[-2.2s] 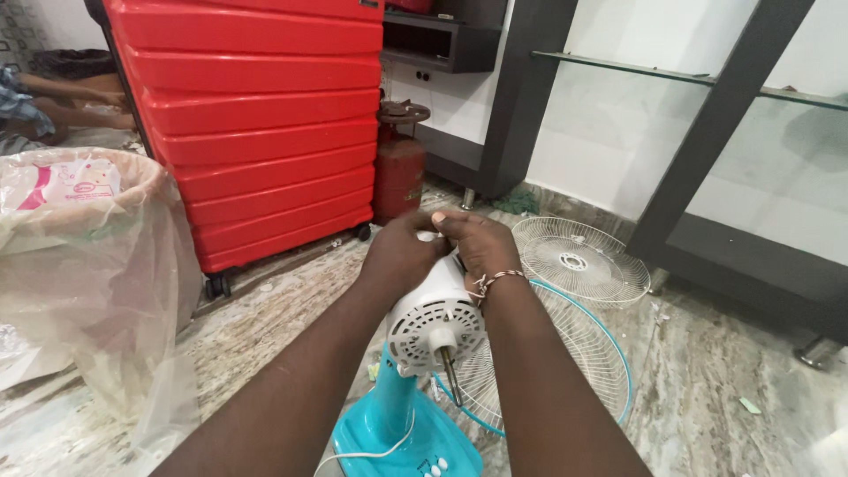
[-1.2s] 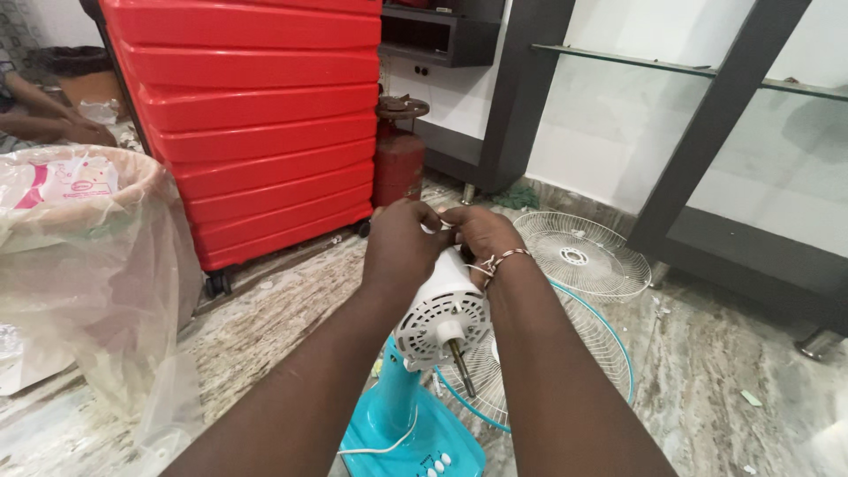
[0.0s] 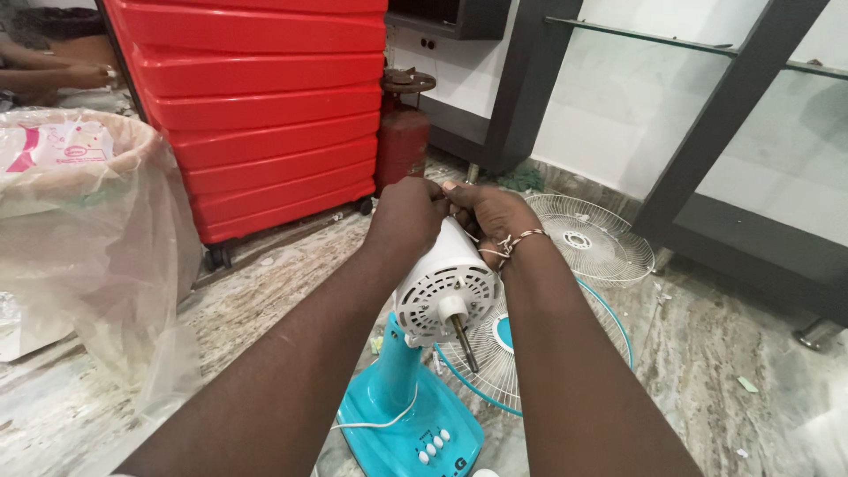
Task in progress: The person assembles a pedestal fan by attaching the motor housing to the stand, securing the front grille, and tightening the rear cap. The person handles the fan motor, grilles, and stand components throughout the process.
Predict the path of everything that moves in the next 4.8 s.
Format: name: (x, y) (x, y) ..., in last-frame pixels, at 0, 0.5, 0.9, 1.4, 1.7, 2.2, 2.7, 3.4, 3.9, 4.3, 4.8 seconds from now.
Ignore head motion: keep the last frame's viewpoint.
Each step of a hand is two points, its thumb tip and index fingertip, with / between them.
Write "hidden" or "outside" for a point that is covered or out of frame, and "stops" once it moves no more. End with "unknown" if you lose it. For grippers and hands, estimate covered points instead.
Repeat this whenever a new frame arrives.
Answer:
left hand: (445, 204)/(443, 204) (439, 205)/(432, 205) (441, 201)/(430, 204) (437, 199)/(436, 196) (438, 201)/(434, 200) (435, 214)/(430, 203) (439, 203)/(434, 204) (438, 206)/(430, 198) stops
right hand: (445, 181)/(450, 194) (444, 181)/(455, 193) (439, 192)/(442, 190) (435, 192)/(446, 199) (428, 185)/(447, 190) (426, 184)/(452, 190) (435, 184)/(435, 167) (426, 182)/(435, 184) (438, 179)/(430, 179) (434, 185)/(429, 180) (426, 182)/(440, 191)

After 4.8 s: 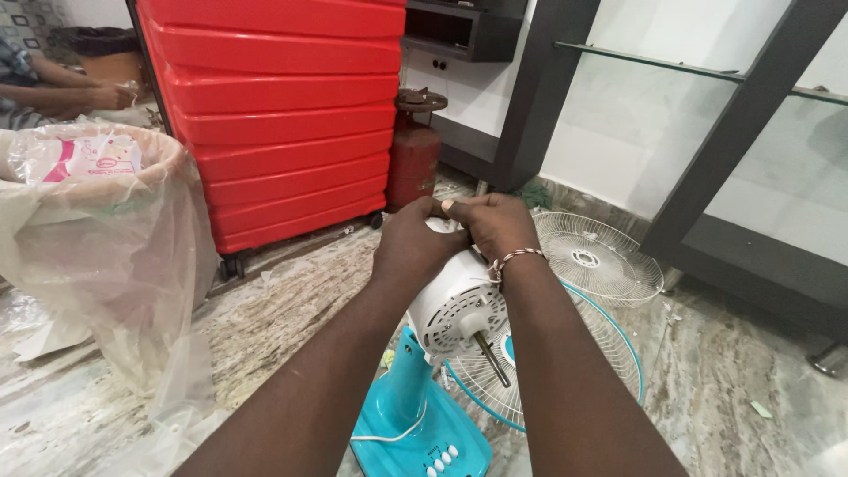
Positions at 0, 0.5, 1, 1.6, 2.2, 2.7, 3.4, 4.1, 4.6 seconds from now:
left hand: (473, 237)/(445, 217) (474, 242)/(444, 222) (439, 220)/(445, 217) (448, 226)/(443, 214) (454, 223)/(449, 215) (458, 229)/(453, 218) (451, 224)/(457, 221) (444, 229)/(444, 217) (445, 233)/(443, 230)
right hand: (446, 204)/(459, 212) (444, 193)/(462, 215) (458, 202)/(453, 201) (450, 200)/(469, 209) (455, 199)/(462, 210) (457, 201)/(457, 215) (452, 201)/(455, 214) (418, 132)/(428, 170) (403, 188)/(406, 214)

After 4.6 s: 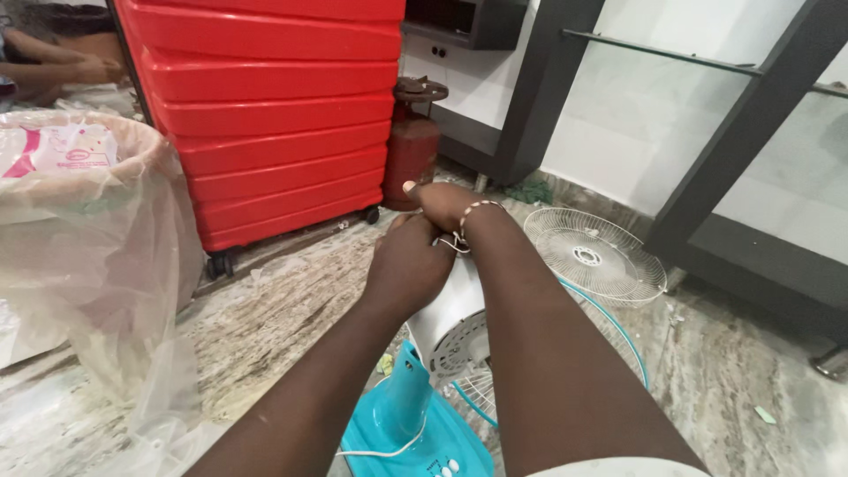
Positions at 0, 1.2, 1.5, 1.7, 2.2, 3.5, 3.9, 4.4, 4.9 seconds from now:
turquoise fan stand with white motor: (423, 355) (426, 355) (422, 357) (424, 349) (425, 346) (367, 304) (375, 283) (373, 284) (373, 297)
left hand: (449, 238)/(447, 234) (442, 223)/(452, 218) (422, 205)/(419, 213) (431, 221)/(402, 211) (386, 363)/(364, 331) (380, 327)/(354, 291) (391, 306)/(366, 269) (388, 303)/(341, 277) (515, 385)/(517, 350)
right hand: (403, 186)/(406, 213) (480, 202)/(466, 208) (495, 204)/(484, 226) (477, 222)/(484, 251) (549, 348)/(551, 369) (461, 414)/(465, 387) (436, 369)/(440, 348) (485, 374)/(489, 354) (521, 409)/(532, 380)

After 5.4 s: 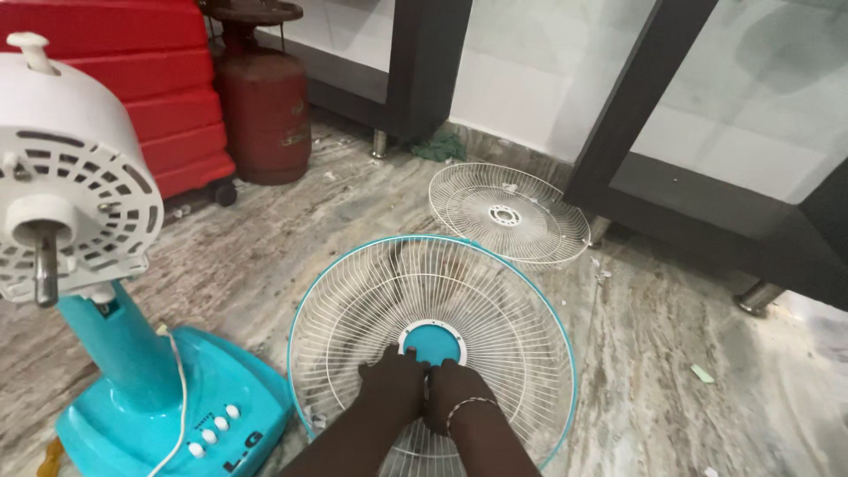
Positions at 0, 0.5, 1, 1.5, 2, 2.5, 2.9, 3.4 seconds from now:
white wire fan grille: (505, 215) (505, 215) (505, 215) (505, 215) (502, 204) (489, 206) (442, 258) (418, 315)
left hand: (424, 398)/(426, 366) (417, 399)/(412, 372) (412, 353)/(410, 337) (422, 351)/(426, 317) (427, 368)/(436, 335) (442, 389)/(448, 355) (430, 398)/(434, 354) outside
right hand: (430, 403)/(435, 385) (430, 380)/(430, 355) (426, 406)/(422, 342) (452, 333)/(438, 331) (490, 259)/(504, 238) (482, 236)/(483, 235) (435, 291)/(436, 283) (440, 412)/(442, 404)

